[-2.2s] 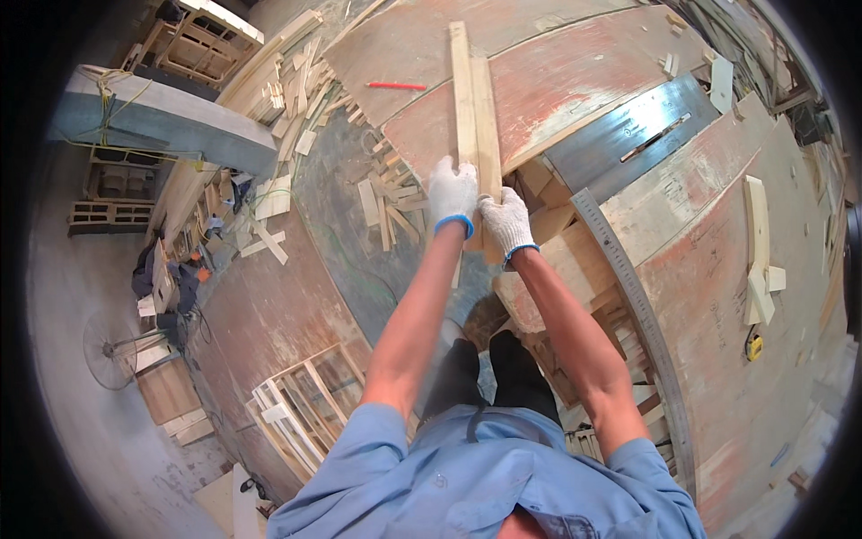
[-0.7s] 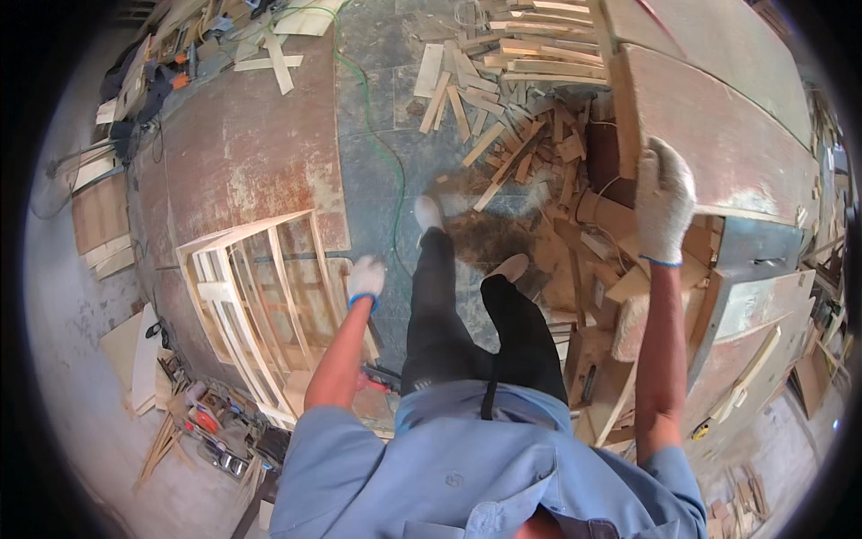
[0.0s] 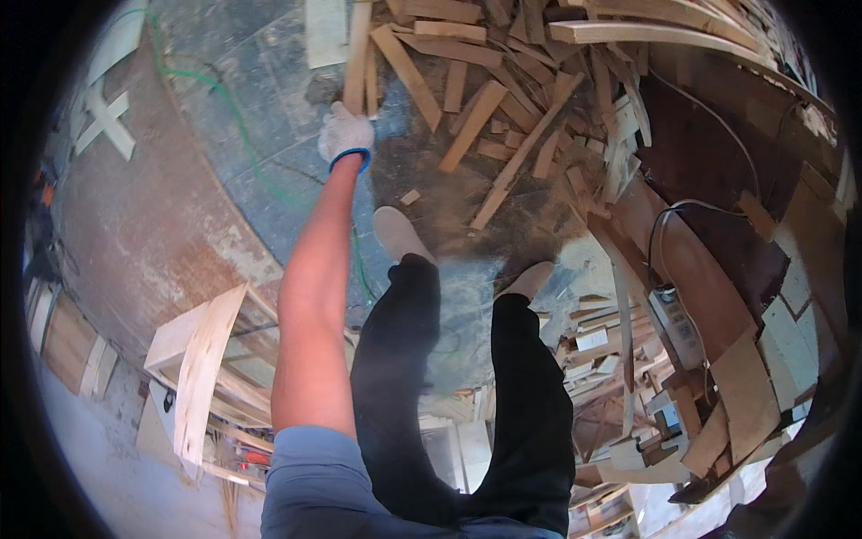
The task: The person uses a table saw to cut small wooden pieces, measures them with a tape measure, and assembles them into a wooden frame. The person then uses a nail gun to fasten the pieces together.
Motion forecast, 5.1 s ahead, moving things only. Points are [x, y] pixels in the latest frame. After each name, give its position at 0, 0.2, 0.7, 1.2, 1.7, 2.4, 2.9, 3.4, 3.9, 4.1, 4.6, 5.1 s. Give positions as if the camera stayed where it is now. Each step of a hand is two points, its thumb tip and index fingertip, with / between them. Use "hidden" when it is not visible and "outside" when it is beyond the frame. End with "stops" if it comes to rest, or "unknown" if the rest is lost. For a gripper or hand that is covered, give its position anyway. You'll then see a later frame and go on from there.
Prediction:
thin pale wooden strip: [357, 57] [355, 62] [451, 288] hidden [769, 478] [757, 430] stops
sliding saw table with ruler fence: [751, 473] [751, 473] [751, 473] [751, 473] [751, 473] [711, 442] [713, 441] [714, 436] [720, 417] [715, 433] stops
left hand: [359, 114]/[342, 114] [361, 117]/[346, 119] [464, 321]/[467, 284] [718, 536]/[727, 514] [737, 496]/[753, 488] [737, 437]/[741, 420] [741, 432]/[743, 416] [739, 434]/[742, 419] stops
right hand: [795, 463]/[802, 448] [793, 471]/[800, 457] [776, 473]/[791, 463] outside [739, 471]/[745, 456] [705, 440]/[702, 430] stops

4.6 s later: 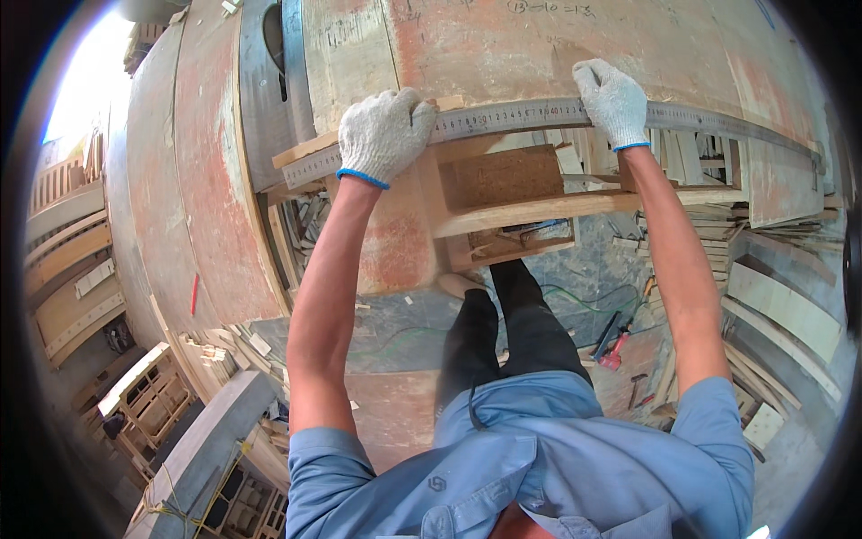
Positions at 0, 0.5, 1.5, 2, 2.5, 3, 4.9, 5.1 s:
thin pale wooden strip: [366, 128] [368, 128] [366, 127] [338, 78] [345, 16] [353, 52] hidden hidden
sliding saw table with ruler fence: [550, 62] [549, 63] [507, 59] [490, 14] outside outside hidden hidden
left hand: [430, 103]/[412, 113] [428, 104]/[409, 113] [432, 105]/[417, 111] [414, 49]/[402, 61] outside/[384, 3] [410, 21]/[400, 40] [390, 270]/[391, 276] [400, 267]/[403, 269]
right hand: [578, 67]/[577, 69] [580, 67]/[577, 68] [592, 85]/[588, 79] [579, 38]/[575, 35] outside [559, 13]/[568, 22] unknown

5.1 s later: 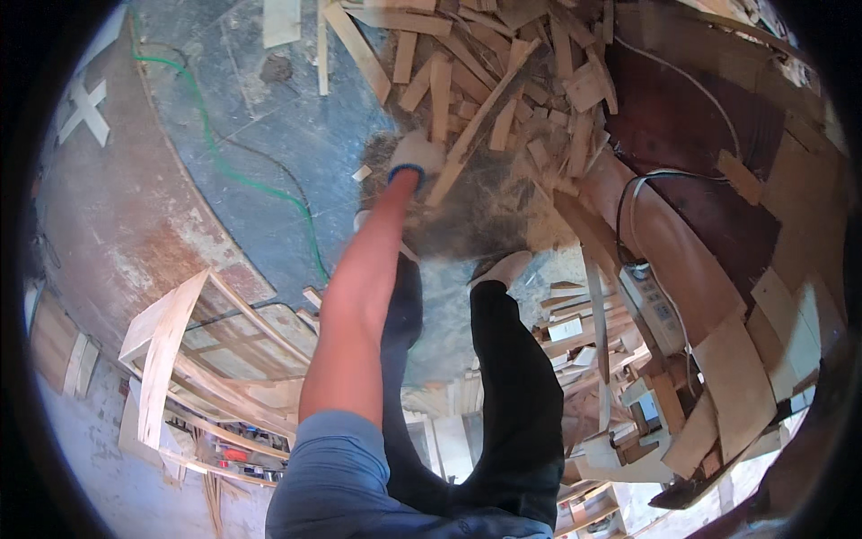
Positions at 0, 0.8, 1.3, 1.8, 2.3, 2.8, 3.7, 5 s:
short wooden piece with dark edge: [439, 102] outside [754, 525] [789, 415] [787, 372] [786, 373] [789, 362] [320, 440]
sliding saw table with ruler fence: hidden hidden hidden [715, 481] [715, 470] [718, 467] [716, 460] [702, 442]

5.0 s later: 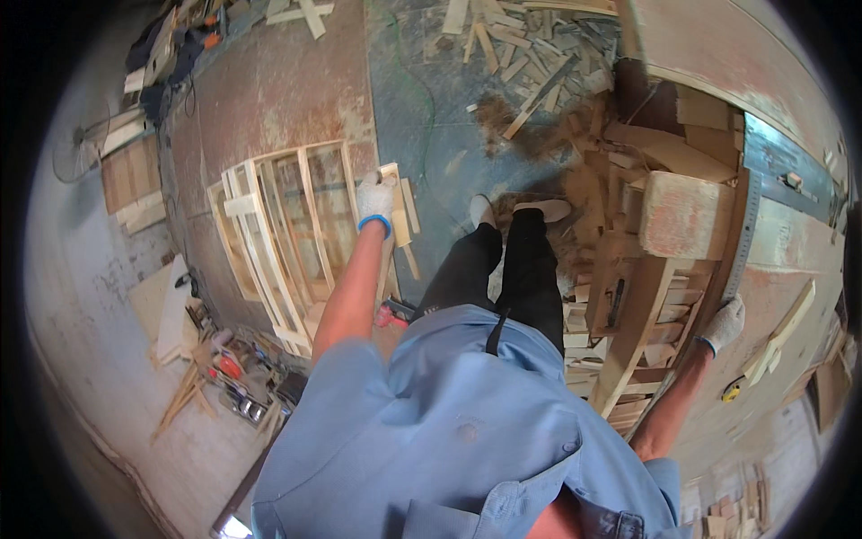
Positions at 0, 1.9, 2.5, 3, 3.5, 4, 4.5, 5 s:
wide curved wooden board: [784, 327] [784, 327] [784, 327] [786, 334] [780, 342] [772, 205] [765, 176] [768, 262]
left hand: [390, 178]/[387, 174] [426, 322]/[425, 316] [425, 232]/[427, 229] [491, 229]/[494, 223] [516, 214]/[518, 207] [714, 129]/[717, 129] [736, 96]/[755, 89] [746, 215]/[757, 217]
right hand: [738, 296]/[730, 292] [609, 223]/[619, 225] [724, 362]/[730, 362] [758, 347]/[763, 355] [735, 355]/[740, 355] [727, 265]/[760, 259] [734, 238]/[766, 237] [712, 321]/[749, 314]

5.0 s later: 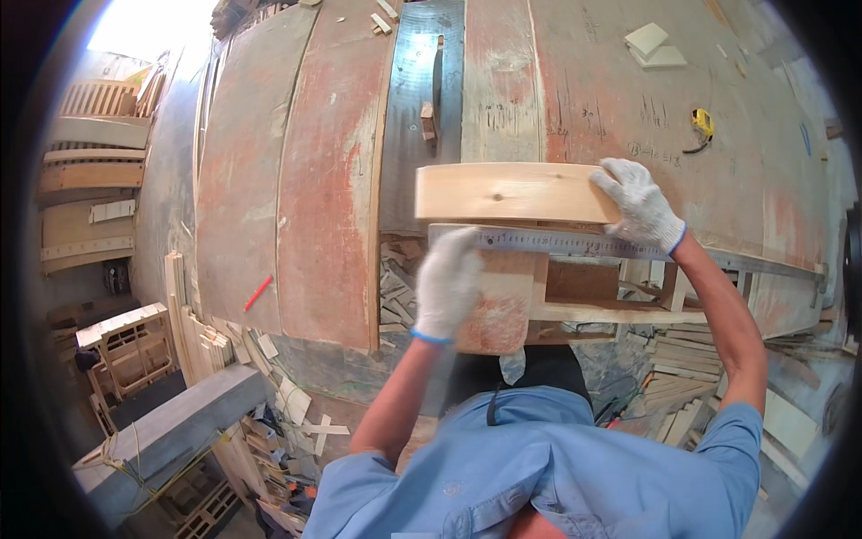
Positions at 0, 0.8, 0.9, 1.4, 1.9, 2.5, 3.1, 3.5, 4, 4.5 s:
wide curved wooden board: [519, 193] [528, 152] [525, 151] [519, 144] [519, 138] [517, 129] [520, 112] [547, 104] [443, 170] [431, 148]
left hand: [470, 253]/[471, 229] [500, 183]/[502, 187] [493, 175]/[492, 183] [476, 163]/[488, 172] [490, 160]/[501, 168] [489, 146]/[501, 159] [489, 125]/[502, 138] [515, 130]/[517, 134] [401, 215]/[394, 202] [400, 184]/[393, 176]
right hand: [607, 221]/[595, 173] [595, 184]/[586, 139] [595, 181]/[586, 136] [595, 177]/[585, 131] [595, 177]/[585, 129] [596, 166]/[584, 120] [595, 147]/[584, 103] [602, 150]/[602, 105] [519, 195]/[508, 145] [507, 172]/[498, 122]

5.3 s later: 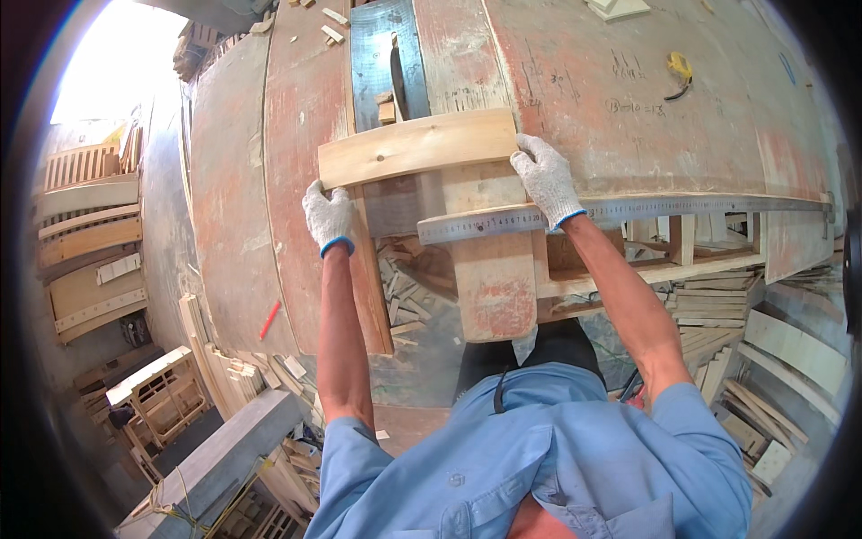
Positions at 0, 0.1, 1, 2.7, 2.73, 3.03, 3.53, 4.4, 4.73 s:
wide curved wooden board: [419, 144] [420, 145] [417, 145] [418, 144] [421, 144] [424, 145] [415, 146] [408, 141] [405, 131]
left hand: [338, 189]/[320, 182] [340, 189]/[321, 182] [339, 191]/[315, 179] [312, 197]/[318, 185] [313, 198]/[318, 186] [315, 200]/[317, 189] [317, 200]/[312, 190] [372, 174]/[367, 127] [371, 164]/[366, 119]
right hand: [514, 153]/[518, 138] [516, 152]/[520, 138] [512, 157]/[518, 130] [532, 153]/[533, 137] [531, 153]/[532, 138] [533, 155]/[533, 139] [524, 151]/[531, 133] [464, 157]/[451, 107] [462, 145]/[449, 97]

